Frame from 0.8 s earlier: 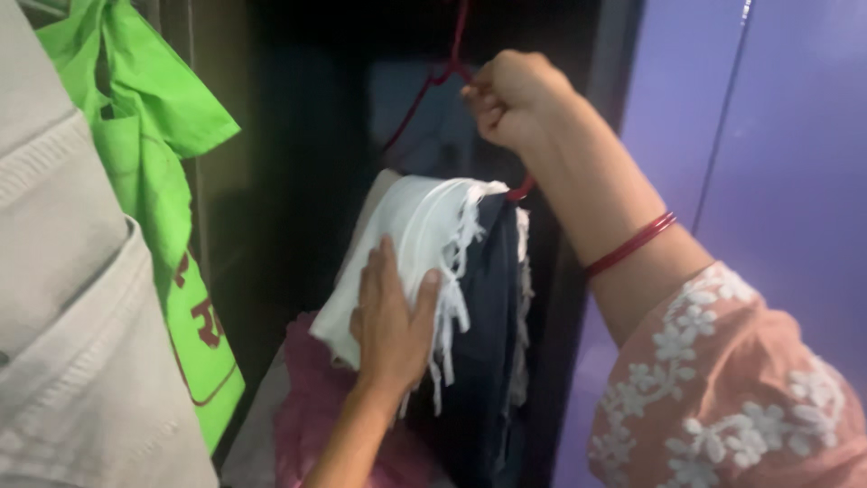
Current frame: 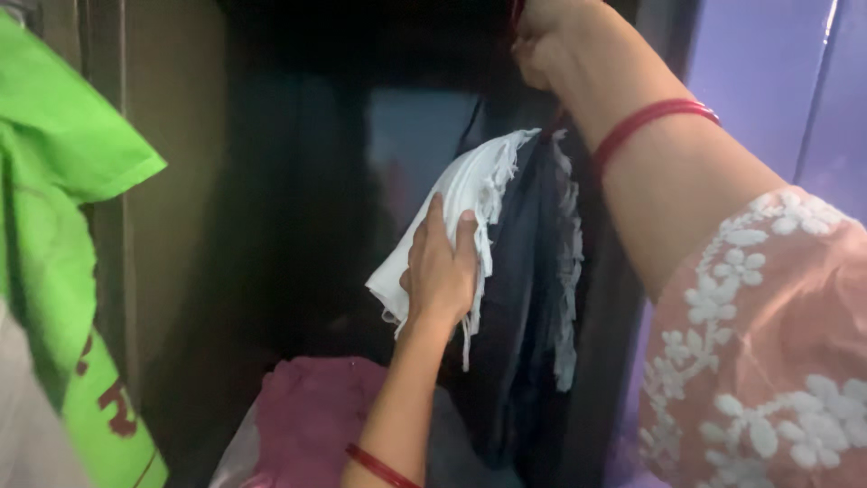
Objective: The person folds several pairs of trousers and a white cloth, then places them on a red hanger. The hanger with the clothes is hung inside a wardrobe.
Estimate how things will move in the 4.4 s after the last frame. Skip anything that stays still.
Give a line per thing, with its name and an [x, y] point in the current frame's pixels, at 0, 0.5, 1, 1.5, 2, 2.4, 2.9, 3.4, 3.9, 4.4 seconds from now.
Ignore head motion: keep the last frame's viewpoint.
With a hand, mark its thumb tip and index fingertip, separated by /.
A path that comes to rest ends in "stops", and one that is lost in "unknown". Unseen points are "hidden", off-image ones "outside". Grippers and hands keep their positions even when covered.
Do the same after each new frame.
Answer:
red hanger with folded trousers and white cloth: [496, 224] [493, 167] [473, 161] [464, 179] [470, 142] [461, 114] [474, 122] [464, 130] [467, 125] [457, 119]
left hand: [466, 213]/[430, 191] [476, 150]/[443, 131] [455, 139]/[426, 124] [451, 145]/[423, 123] [451, 91]/[410, 60] [445, 61]/[403, 23] [454, 67]/[418, 39] [444, 89]/[415, 64] [445, 86]/[415, 64] [450, 83]/[406, 58]
right hand: [517, 11]/[523, 13] outside outside outside outside outside outside outside outside outside

